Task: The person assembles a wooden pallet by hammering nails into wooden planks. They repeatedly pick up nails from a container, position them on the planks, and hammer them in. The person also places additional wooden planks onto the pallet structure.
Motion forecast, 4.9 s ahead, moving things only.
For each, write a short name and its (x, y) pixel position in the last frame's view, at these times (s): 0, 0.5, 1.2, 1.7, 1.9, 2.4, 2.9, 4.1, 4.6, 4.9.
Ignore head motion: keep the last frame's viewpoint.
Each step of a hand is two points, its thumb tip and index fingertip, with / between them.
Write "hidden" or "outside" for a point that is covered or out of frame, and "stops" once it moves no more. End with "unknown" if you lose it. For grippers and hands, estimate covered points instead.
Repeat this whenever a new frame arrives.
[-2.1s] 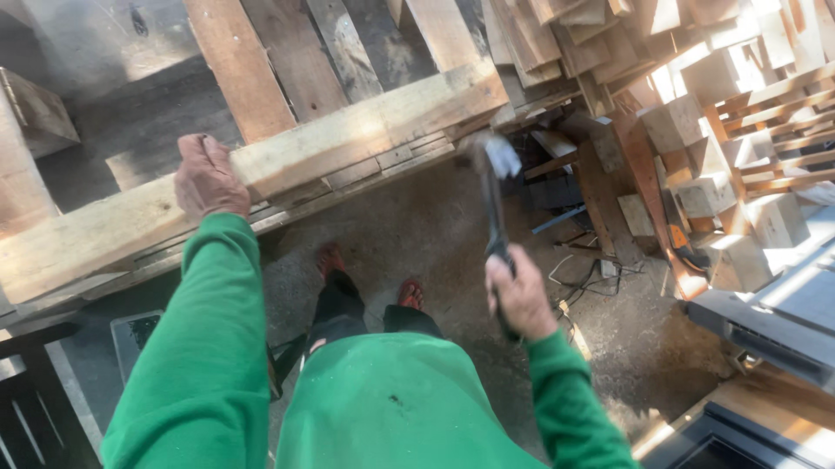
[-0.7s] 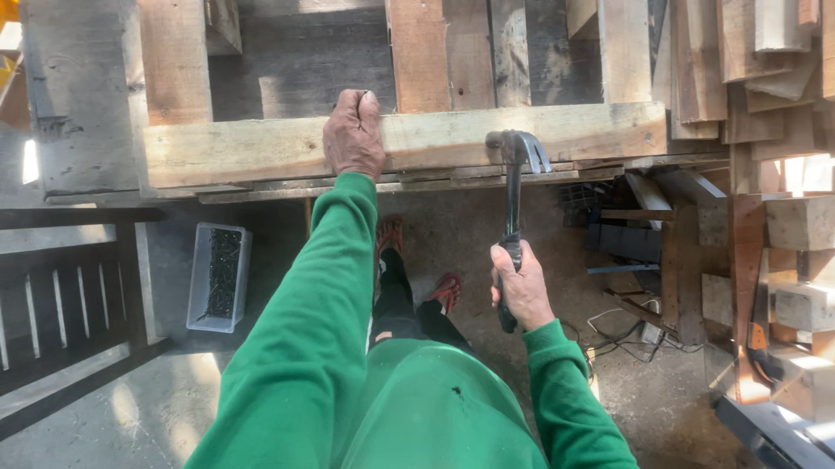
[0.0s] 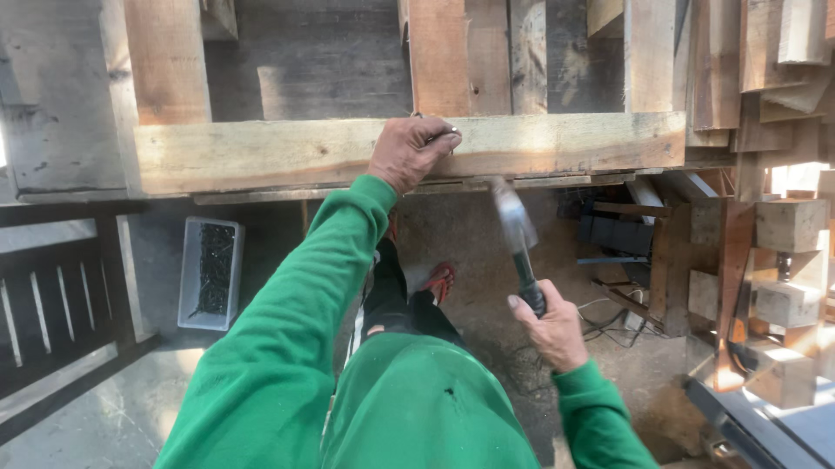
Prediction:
claw hammer with black handle: (522, 254) (493, 251) (567, 161) (515, 239) (506, 247) (522, 237) (669, 312) (671, 352) (712, 347) (494, 220)
steel nail: (453, 134) hidden hidden (446, 153) (453, 157) (450, 163) hidden hidden hidden hidden
left hand: (455, 142)/(454, 136) (397, 108)/(400, 117) (266, 52)/(261, 59) (448, 159)/(449, 153) (450, 161)/(454, 154) (441, 166)/(450, 155) (383, 114)/(384, 106) (379, 113)/(379, 106) (381, 106)/(375, 96) (383, 100)/(382, 103)
right hand: (510, 298)/(523, 303) (538, 271)/(536, 246) (555, 198)/(554, 208) (492, 272)/(491, 279) (489, 281)/(488, 292) (493, 287)/(491, 290) (674, 360)/(687, 328) (549, 272)/(542, 281) (568, 265)/(559, 269) (476, 272)/(477, 280)

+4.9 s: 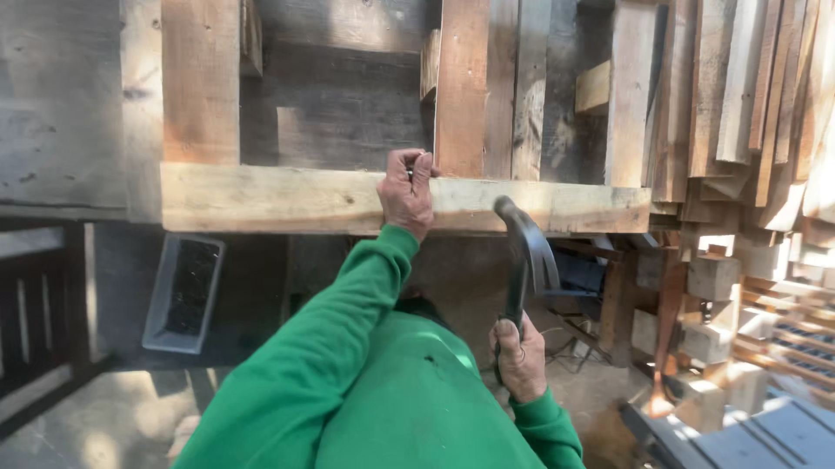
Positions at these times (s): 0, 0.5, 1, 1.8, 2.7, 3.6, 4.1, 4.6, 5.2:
claw hammer with black handle: (518, 280) (561, 228) (620, 118) (550, 91) (550, 91) (550, 91) (550, 91) (550, 91) (576, 126)
pale wooden plank with a dark knot: (606, 25) (606, 25) (606, 25) outside outside outside outside outside outside
handful of nails: (410, 171) hidden hidden hidden hidden hidden hidden hidden (605, 16)
left hand: (431, 169)/(426, 169) (439, 159)/(443, 150) (537, 55)/(539, 81) outside/(539, 0) outside (624, 17)/outside (650, 14)/outside (649, 13)/outside outside
right hand: (504, 330)/(499, 333) (549, 270)/(541, 277) (653, 147)/(663, 136) (632, 51)/(622, 74) (662, 12)/(656, 8) (663, 8)/(658, 5) (657, 11)/(654, 8) (693, 20)/(677, 18) (623, 143)/(621, 109)

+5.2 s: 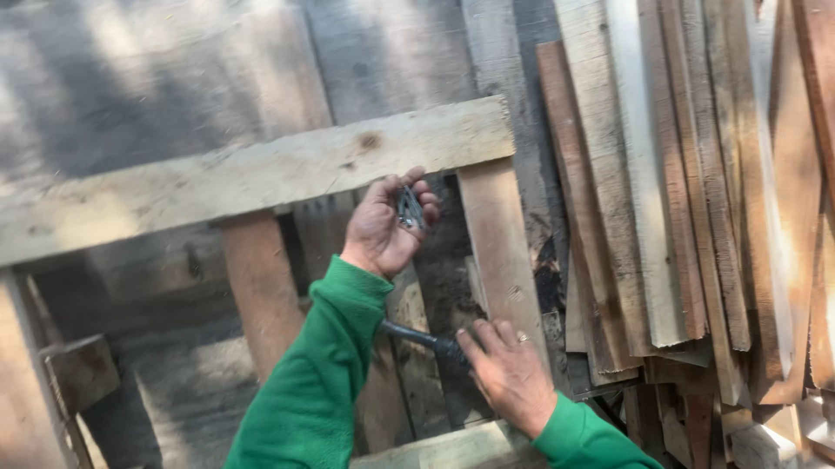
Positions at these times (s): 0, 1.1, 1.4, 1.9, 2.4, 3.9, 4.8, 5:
claw hammer with black handle: (424, 340) (498, 324) (532, 274) (516, 256) (591, 192) (722, 230) (728, 285) (749, 135)
handful of nails: (410, 208) (374, 253) (417, 187) (468, 107) hidden (417, 76) (420, 92) (417, 78)
steel nail: hidden hidden hidden (546, 72) (525, 85) (510, 99) stops
left hand: (397, 175)/(416, 175) (355, 219)/(366, 217) (458, 116)/(467, 121) (499, 102)/(499, 90) (511, 108)/(514, 98) (428, 71)/(437, 68) stops
right hand: (474, 376)/(462, 332) (520, 381)/(526, 362) (539, 332)/(540, 318) (539, 292)/(538, 283) (576, 250)/(561, 246) (728, 242)/(683, 222) (570, 229)/(557, 232) (702, 212)/(658, 196)

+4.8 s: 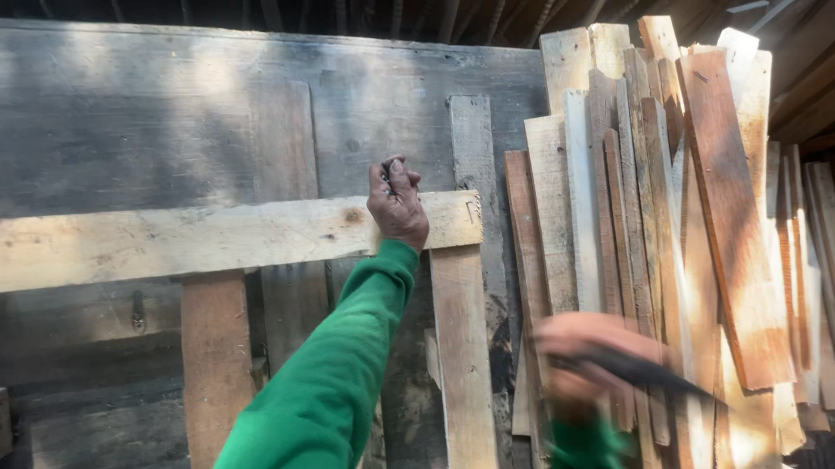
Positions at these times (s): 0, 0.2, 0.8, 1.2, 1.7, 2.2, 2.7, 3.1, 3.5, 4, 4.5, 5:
claw hammer with black handle: (639, 371) (647, 254) (529, 239) (457, 256) (315, 270) (11, 336) (43, 322) outside outside outside (18, 248) (143, 255)
handful of nails: (388, 177) (387, 165) (390, 149) hidden hidden hidden hidden hidden hidden hidden hidden hidden
steel nail: hidden hidden hidden (315, 196) outside outside outside outside outside stops
left hand: (399, 162)/(406, 158) (399, 161)/(405, 157) (397, 156)/(407, 149) (313, 202)/(318, 205) outside outside outside outside outside outside outside outside
right hand: (512, 311)/(501, 312) (616, 312)/(583, 293) (514, 302)/(511, 299) (462, 322)/(455, 318) (324, 323)/(337, 324) (15, 388)/(59, 388) (30, 380)/(73, 377) outside/(5, 366) outside outside/(0, 364) (16, 272)/(45, 321) (125, 326)/(168, 327)

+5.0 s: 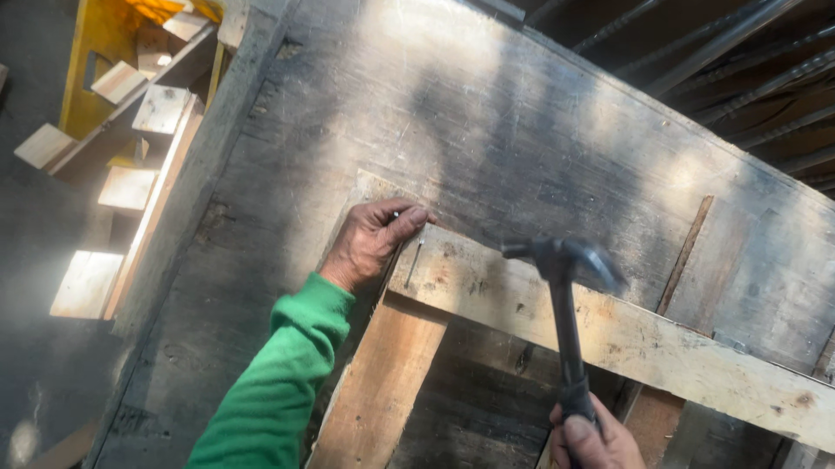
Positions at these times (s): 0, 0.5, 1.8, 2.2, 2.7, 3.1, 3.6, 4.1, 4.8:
claw hammer with black handle: (568, 339) (488, 364) (490, 398) (530, 377) (493, 332) (514, 339) (481, 325) (484, 333) (536, 336)
left hand: (424, 218)/(434, 220) (421, 223)/(422, 216) (419, 219)/(421, 216) (421, 217)/(422, 212) (417, 214)/(418, 211) (413, 213)/(415, 207) (325, 257)/(335, 252) (339, 268)/(344, 276) (318, 253)/(334, 271)
right hand: (576, 424)/(562, 417) (544, 412)/(551, 377) (479, 459)/(475, 458) (500, 450)/(506, 444) (496, 408)/(502, 416) (526, 410)/(507, 402) (485, 374)/(481, 384) (509, 388)/(498, 391) (529, 450)/(516, 422)

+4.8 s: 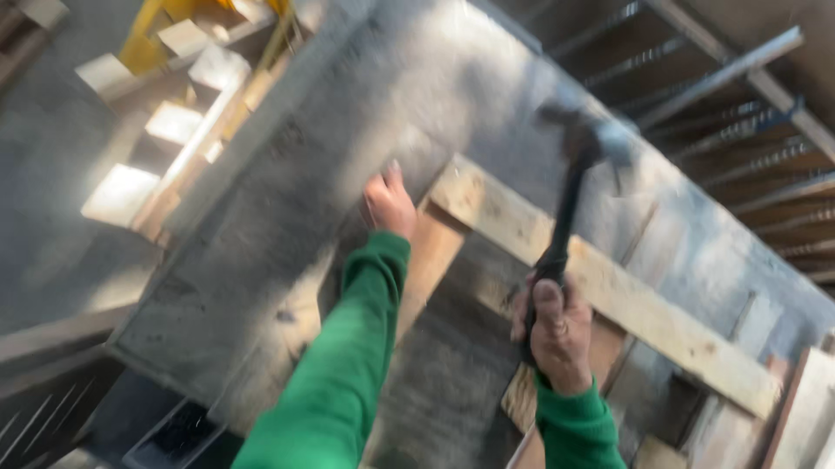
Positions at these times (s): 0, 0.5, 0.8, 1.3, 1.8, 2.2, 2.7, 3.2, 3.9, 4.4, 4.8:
claw hammer with black handle: (564, 221) (557, 311) (687, 407) (639, 396) (606, 398) (671, 401) (654, 434) outside (610, 366) (645, 424) (681, 394)
left hand: (395, 174)/(397, 199) (443, 214)/(455, 190) (606, 334)/(600, 336) (700, 322)/(684, 334) (655, 244)/(640, 254) (618, 223)/(603, 224) (631, 220)/(616, 222) (634, 229)/(621, 229) (716, 279)/(694, 278) (698, 300)/(697, 294) (696, 305)/(692, 300)
right hand: (552, 298)/(537, 301) (559, 375)/(541, 374) (672, 439)/(648, 438) (663, 464)/(675, 449) (640, 468)/(644, 458) (689, 450)/(710, 448) outside outside (638, 408)/(651, 408) outside/(643, 461) (660, 433)/(656, 436)

